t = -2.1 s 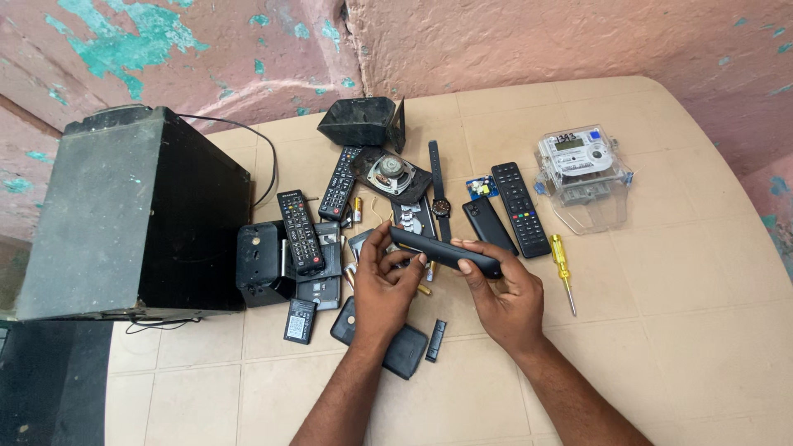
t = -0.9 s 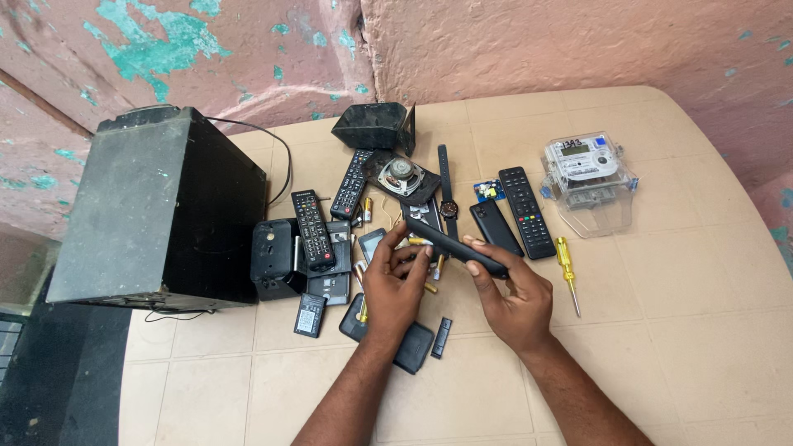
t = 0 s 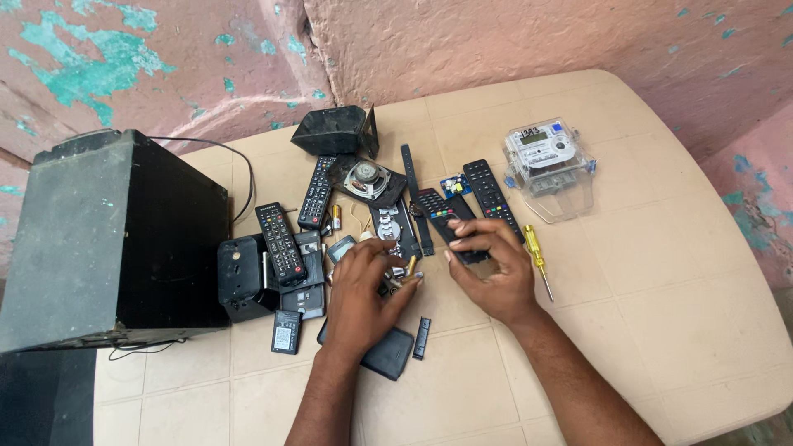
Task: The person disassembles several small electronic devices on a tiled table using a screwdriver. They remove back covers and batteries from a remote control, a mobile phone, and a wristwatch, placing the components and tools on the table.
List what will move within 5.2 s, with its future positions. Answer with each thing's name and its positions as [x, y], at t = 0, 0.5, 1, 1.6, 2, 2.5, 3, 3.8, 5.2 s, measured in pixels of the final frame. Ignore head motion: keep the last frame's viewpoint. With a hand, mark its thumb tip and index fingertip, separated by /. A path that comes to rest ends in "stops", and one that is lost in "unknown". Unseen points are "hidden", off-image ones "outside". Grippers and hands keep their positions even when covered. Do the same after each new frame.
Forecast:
black remote with rounded back and coloured buttons: [449, 224] [431, 233] [371, 207] [370, 207] [385, 199] [478, 152] [488, 175] stops
long flat black remote: [492, 198] [492, 198] [492, 198] [479, 209] [470, 215] [465, 235] [460, 240] [443, 230] [518, 174]
gold AAA battery: [410, 265] [456, 314] stops
left hand: [415, 283]/[400, 262] [393, 255]/[386, 230] [378, 246]/[372, 233] [377, 238]/[374, 229] [397, 236]/[391, 220] [492, 159]/[486, 168] [493, 180]/[480, 190] [378, 263]/[375, 254] [464, 270]/[445, 240]
right hand: [448, 255]/[457, 248] [472, 243]/[473, 213] [458, 245]/[474, 205] [444, 261]/[446, 239] [450, 262]/[446, 234] [449, 270]/[444, 249] [456, 266]/[444, 249] [470, 255]/[452, 215] [503, 226]/[501, 198]

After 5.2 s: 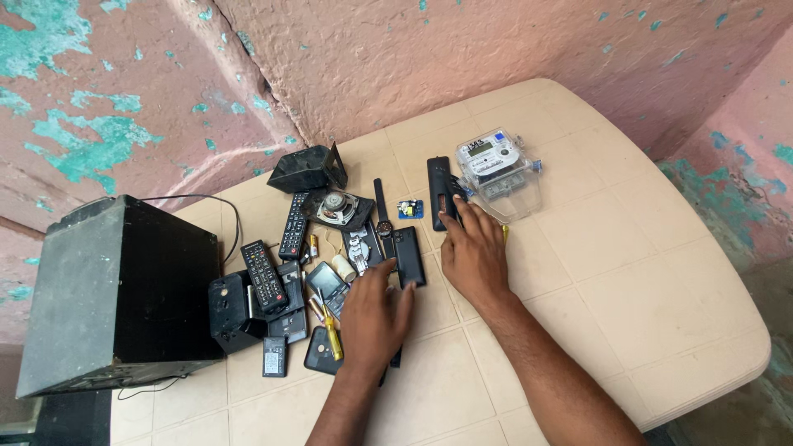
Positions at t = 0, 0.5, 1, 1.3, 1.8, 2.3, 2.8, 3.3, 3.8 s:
long flat black remote: [460, 192] [459, 196] [465, 213] stops
black keypad mobile phone: [408, 256] [407, 255] [363, 262] [390, 251] [382, 259] [383, 260] [379, 259] [375, 261] [384, 289]
left hand: [411, 286]/[392, 261] [401, 280]/[388, 264] [338, 277]/[336, 266] [396, 296]/[389, 275] [386, 301]/[378, 273] [390, 306]/[381, 276] [390, 307]/[379, 277] [391, 301]/[373, 272] [376, 293]/[375, 274]
right hand: [451, 241]/[446, 216] [454, 242]/[445, 209] [409, 261]/[413, 235] [401, 261]/[400, 238] [388, 272]/[384, 251] [388, 272]/[386, 252] [385, 272]/[384, 250] [385, 277]/[400, 226] [406, 291]/[380, 263]

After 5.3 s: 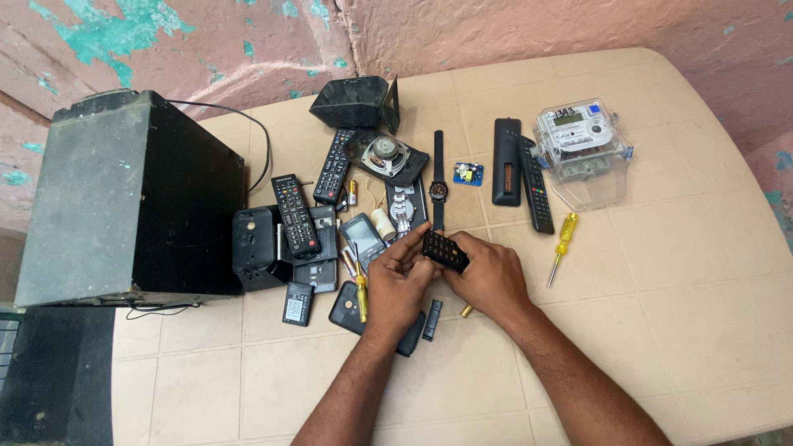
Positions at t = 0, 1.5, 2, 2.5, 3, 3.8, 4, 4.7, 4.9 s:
black keypad mobile phone: [451, 254] [453, 248] [449, 243] [457, 243] [465, 240] [466, 234] [469, 233] [484, 227] [513, 222]
gold AAA battery: [467, 310] [467, 310] [467, 310] [467, 310] [467, 310] [467, 310] [467, 310] [478, 300] [471, 289]
left hand: [428, 260]/[427, 226] [445, 267]/[429, 221] [470, 274]/[433, 217] [468, 280]/[445, 225] [470, 285]/[452, 217] [459, 284]/[455, 217] [462, 283]/[457, 218] [467, 307]/[455, 229] [455, 287]/[453, 234]
right hand: [442, 267]/[444, 242] [448, 256]/[441, 235] [450, 260]/[442, 233] [459, 258]/[446, 233] [478, 241]/[457, 223] [489, 223]/[459, 214] [490, 220]/[461, 212] [510, 200]/[475, 205] [546, 194]/[500, 199]

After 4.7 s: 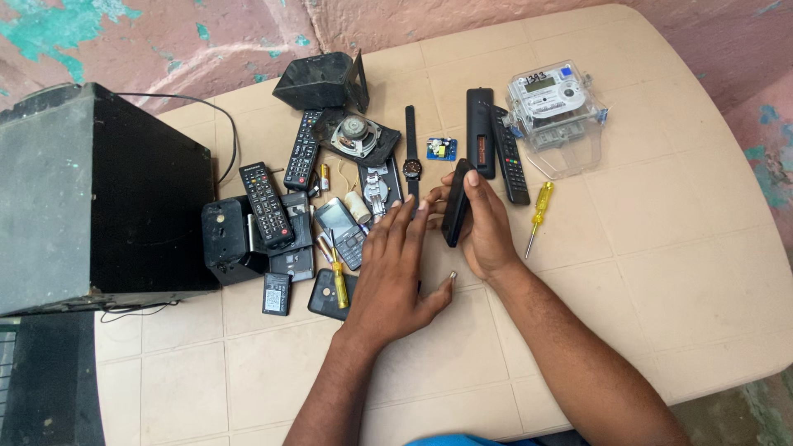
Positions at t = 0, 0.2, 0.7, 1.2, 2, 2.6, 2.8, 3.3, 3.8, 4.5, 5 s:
black keypad mobile phone: [456, 203] [485, 195] [479, 194] [473, 196] [426, 226] [439, 217] [456, 222] [439, 236] [430, 226] [444, 227] [446, 226]
gold AAA battery: [451, 278] [443, 266] [443, 266] [406, 275] [387, 250] stops
small black remote battery cover: [412, 305] [412, 305] [409, 303] [414, 246] hidden hidden hidden hidden hidden hidden hidden
dark grey smartphone back cover: [344, 297] [344, 297] [365, 295] [357, 297] [338, 292] stops
left hand: [443, 285]/[424, 207] [431, 266]/[424, 212] [406, 318]/[418, 234] [437, 298]/[420, 223] [421, 251]/[404, 219] [434, 273]/[426, 211] [429, 259]/[432, 208] [435, 258]/[425, 227] [438, 260]/[422, 228] [451, 275]/[429, 224] [449, 277]/[433, 223]
right hand: [480, 173]/[447, 181] [516, 164]/[472, 173] [506, 164]/[467, 173] [501, 165]/[461, 177] [436, 205]/[414, 198] [458, 200]/[431, 193] [490, 192]/[439, 193] [445, 217]/[422, 212] [427, 225]/[416, 210] [453, 208]/[431, 200] [459, 207]/[435, 199]

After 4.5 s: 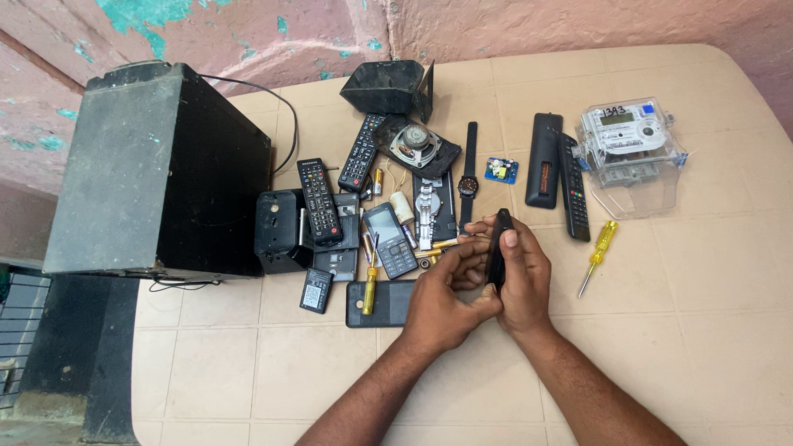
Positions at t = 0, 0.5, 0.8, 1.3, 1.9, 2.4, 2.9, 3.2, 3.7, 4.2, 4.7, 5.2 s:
black keypad mobile phone: [498, 250] [502, 250] [504, 248] [508, 247] [507, 248] [503, 249] [500, 249] [496, 249] [497, 250] [476, 262] [463, 250] [475, 258]
left hand: [499, 301]/[482, 245] [497, 303]/[486, 244] [496, 305]/[486, 243] [501, 305]/[487, 242] [510, 307]/[490, 245] [515, 305]/[495, 247] [503, 306]/[489, 247] [503, 308]/[478, 238] [476, 291]/[473, 249] [467, 275]/[464, 249] [467, 275]/[453, 240] [441, 250]/[431, 226]
right hand: [513, 234]/[488, 221] [520, 234]/[492, 221] [526, 228]/[495, 219] [538, 220]/[496, 217] [534, 215]/[493, 224] [527, 214]/[488, 227] [522, 217]/[487, 231] [510, 219]/[481, 224] [511, 216]/[479, 221] [485, 244]/[455, 229] [470, 264]/[454, 230] [486, 228]/[457, 228]

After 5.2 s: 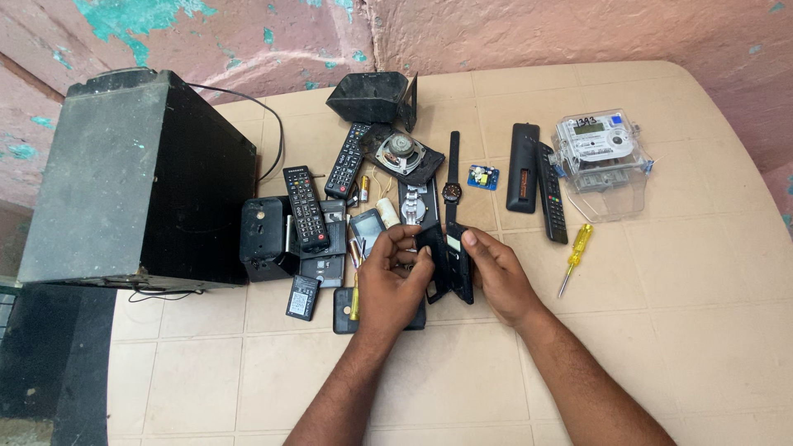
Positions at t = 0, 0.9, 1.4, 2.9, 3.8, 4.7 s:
black keypad mobile phone: [460, 263] [495, 230] [502, 249] [503, 250] [492, 254] [475, 269]
black keypad phone back cover: [431, 261] [424, 246] [430, 268] [482, 306] stops
left hand: [427, 255]/[417, 231] [412, 242]/[400, 219] [417, 257]/[426, 229] [506, 342]/[482, 250] [492, 311]/[456, 226] [473, 283]/[447, 234]
right hand: [470, 233]/[442, 234] [474, 235]/[490, 205] [524, 209]/[476, 212] [541, 205]/[469, 214] [521, 212]/[463, 212] [493, 234]/[448, 232]

